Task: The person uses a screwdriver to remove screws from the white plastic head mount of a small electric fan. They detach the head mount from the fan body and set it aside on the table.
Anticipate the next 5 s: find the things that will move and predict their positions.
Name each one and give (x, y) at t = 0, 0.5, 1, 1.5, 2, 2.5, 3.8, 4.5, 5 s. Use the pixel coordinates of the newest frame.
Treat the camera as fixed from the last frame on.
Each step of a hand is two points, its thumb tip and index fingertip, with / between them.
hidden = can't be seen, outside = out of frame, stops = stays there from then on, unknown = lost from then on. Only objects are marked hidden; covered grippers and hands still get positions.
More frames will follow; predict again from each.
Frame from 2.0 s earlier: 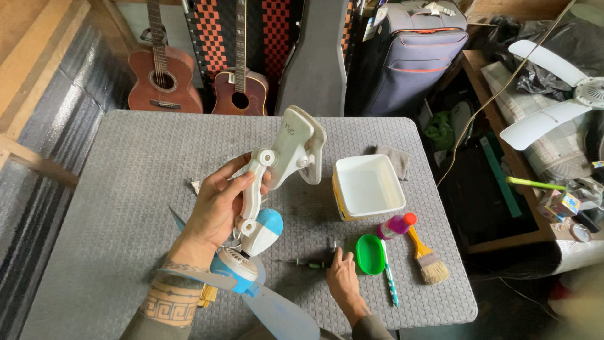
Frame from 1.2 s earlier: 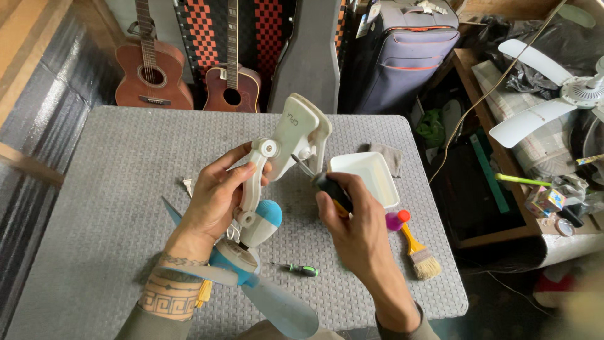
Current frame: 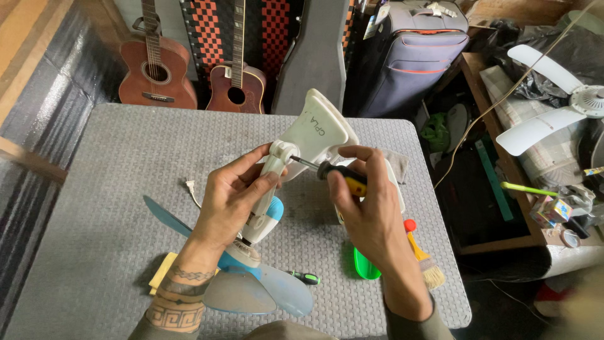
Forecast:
small blue and white fan body: (244, 246) (251, 249) (214, 246) (198, 229) (196, 227) (243, 251) (246, 248) (213, 221) (212, 223)
white plastic clamp mount: (316, 128) (320, 128) (314, 124) (307, 112) (307, 114) (308, 121) (318, 121) (343, 136) (366, 150)
stubby yellow and black screwdriver: (335, 174) (337, 178) (333, 179) (333, 193) (328, 193) (327, 179) (339, 178) hidden hidden
left hand: (276, 178)/(276, 146) (277, 177)/(276, 146) (291, 188)/(285, 152) (297, 196)/(297, 166) (298, 194)/(298, 165) (262, 174)/(260, 154) (279, 176)/(276, 156) (322, 210)/(330, 182) (321, 229)/(346, 199)
right hand: (334, 176)/(345, 155) (322, 184)/(342, 151) (352, 176)/(338, 167) (348, 189)/(334, 185) (345, 189)/(325, 187) (337, 194)/(337, 169) (340, 196)/(348, 171) (350, 177)/(333, 167) (346, 180)/(324, 170)

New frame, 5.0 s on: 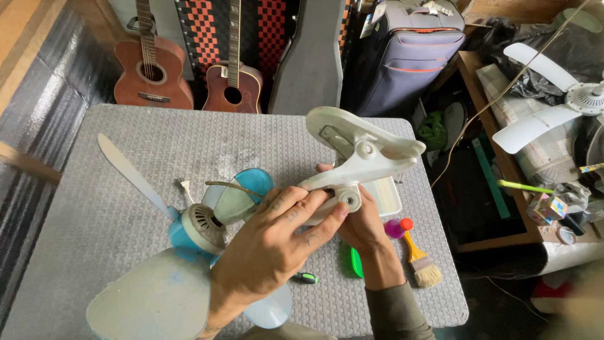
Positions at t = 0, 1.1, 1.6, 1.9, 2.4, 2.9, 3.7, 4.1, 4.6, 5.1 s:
small blue and white fan body: (208, 227) (210, 231) (208, 231) (213, 232) (258, 270) (268, 265) (274, 263) (261, 269) (271, 253) (242, 247)
white plastic clamp mount: (363, 151) (370, 155) (357, 144) (362, 161) (335, 180) (326, 188) (320, 190) (319, 188) (296, 166) (301, 168)
stubby yellow and black screwdriver: hidden hidden (350, 212) (352, 220) (339, 227) (337, 232) (344, 226) (342, 230) (339, 229) (327, 204)
left hand: (319, 232)/(343, 201) (325, 245)/(348, 211) (319, 229)/(333, 195) (322, 236)/(337, 208) (300, 224)/(302, 196) (302, 241)/(296, 215) (303, 237)/(293, 221) (302, 231)/(283, 223) (295, 213)/(276, 201) (303, 214)/(286, 202)
right hand: (344, 180)/(322, 170) (367, 187)/(339, 168) (371, 200)/(335, 209) (357, 224)/(349, 206) (344, 232)/(334, 224) (341, 236)/(330, 227) (337, 240)/(335, 219) (335, 241)/(333, 224) (325, 235)/(323, 224) (303, 212)/(307, 202)

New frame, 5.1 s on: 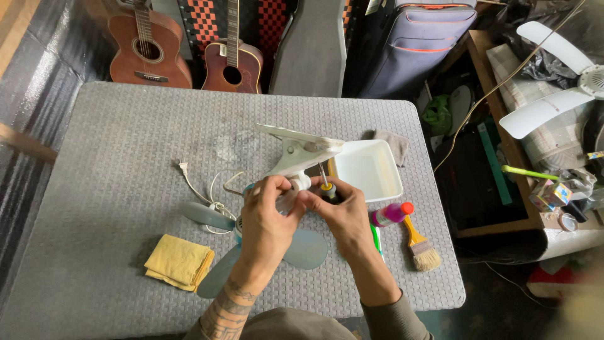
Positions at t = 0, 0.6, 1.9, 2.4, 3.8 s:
small blue and white fan body: (241, 229) (246, 216) (296, 242) (296, 249) (253, 235)
white plastic clamp mount: (302, 151) (318, 149) (322, 153) (321, 149) (340, 152)
stubby yellow and black screwdriver: (327, 188) (337, 188) (350, 198) (354, 195) (355, 198)
left hand: (303, 198)/(286, 186) (315, 202)/(299, 185) (310, 209)/(296, 193) (319, 208)/(304, 192) (314, 206)/(310, 178)
right hand: (303, 196)/(307, 186) (306, 198)/(317, 184) (316, 197)/(319, 191) (329, 191)/(326, 187) (332, 188)/(329, 186)

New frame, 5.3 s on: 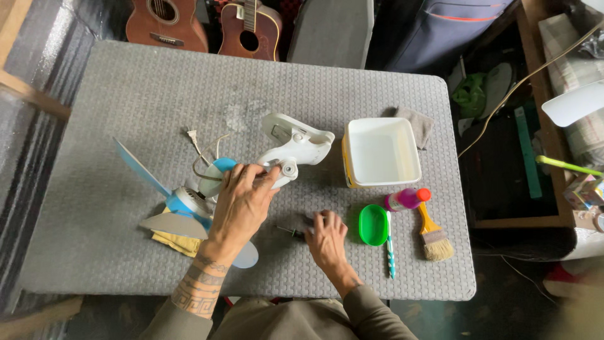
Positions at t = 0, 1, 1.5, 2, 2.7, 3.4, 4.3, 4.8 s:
small blue and white fan body: (193, 202) (192, 169) (195, 171) (192, 165) (197, 151) (234, 110) (233, 121) (206, 149)
white plastic clamp mount: (297, 142) (307, 109) (315, 115) (326, 164) (320, 184) (317, 214) (349, 211) (346, 187)
stubby yellow and black screwdriver: (306, 227) (318, 231) stops
green and black screwdriver: (296, 233) (332, 177) (330, 172) (344, 173) (360, 175) (350, 163) (359, 109) (374, 125)
left hand: (276, 190)/(279, 166) (269, 161)/(286, 136) (271, 166)/(290, 143) (272, 166)/(291, 144) (275, 166)/(289, 154) (290, 168)/(309, 165) (301, 169)/(321, 167) (289, 166)/(310, 152)
right hand: (307, 232)/(316, 213) (321, 179)/(329, 170) (323, 172)/(330, 178) (333, 173)/(334, 168) (350, 180)/(350, 165) (339, 177)/(346, 155) (351, 106)/(347, 125) (359, 127)/(360, 127)

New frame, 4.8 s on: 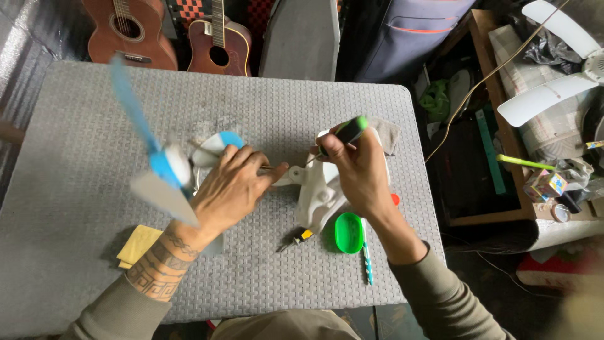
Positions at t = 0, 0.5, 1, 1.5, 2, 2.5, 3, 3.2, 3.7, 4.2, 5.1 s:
small blue and white fan body: (179, 165) (189, 218) (196, 233) (238, 260) (231, 262) (222, 256) (219, 254) (225, 250) (232, 251) (229, 255) (227, 260)
white plastic clamp mount: (321, 196) (301, 150) (301, 153) (306, 142) (305, 139) (293, 129) (292, 125) (291, 117) (295, 115) (301, 124) (299, 124)
green and black screwdriver: (342, 136) (360, 177) (353, 180) (312, 182) (297, 180) (297, 176) (298, 170) (302, 168) (307, 169) (296, 171) (300, 179)
left hand: (264, 178)/(285, 163) (276, 186)/(270, 162) (273, 185)/(262, 181) (277, 184)/(270, 154) (268, 180)/(265, 155) (260, 175)/(256, 153) (258, 171)/(255, 147) (257, 170)/(252, 142) (262, 170)/(255, 139) (265, 176)/(260, 143) (267, 173)/(259, 142)
right hand: (328, 138)/(330, 138) (345, 179)/(355, 162) (337, 175)/(345, 166) (287, 178)/(290, 173) (279, 175)/(289, 165) (275, 165)/(276, 167) (270, 166)/(277, 158) (276, 158)/(276, 162) (276, 165)/(283, 157) (281, 167)/(289, 160) (281, 176)/(293, 158)

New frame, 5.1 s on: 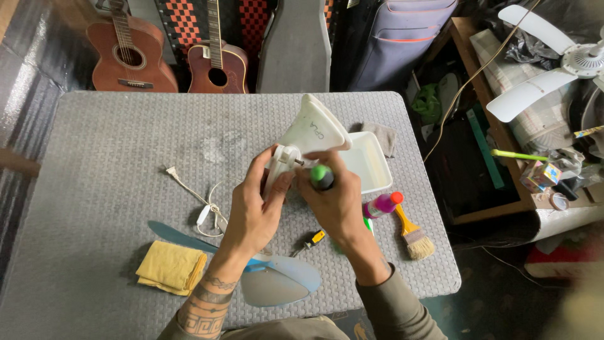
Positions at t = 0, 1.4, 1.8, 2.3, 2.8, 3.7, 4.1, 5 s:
small blue and white fan body: (258, 258) (260, 257) (277, 244) (286, 240) (289, 239) (276, 234) (275, 244) (276, 248)
white plastic clamp mount: (315, 127) (298, 138) (326, 109) (342, 93) (345, 88) (209, 116) (209, 116) hidden
green and black screwdriver: (321, 177) (297, 217) (297, 217) hidden hidden hidden hidden hidden
small metal screw: (299, 161) (287, 172) (313, 150) hidden hidden (324, 148) (318, 160) (313, 158)
left hand: (288, 174)/(279, 147) (278, 185)/(269, 162) (302, 167)/(290, 136) (319, 155)/(302, 120) (320, 156)/(304, 119) (293, 157)/(280, 127) (278, 176)/(277, 152) (283, 185)/(280, 161)
right hand: (300, 177)/(310, 160) (335, 177)/(332, 180) (329, 147)/(319, 163) (330, 133)/(321, 148) (335, 136)/(327, 142) (331, 151)/(330, 150) (325, 164)/(323, 162) (320, 160)/(310, 169)

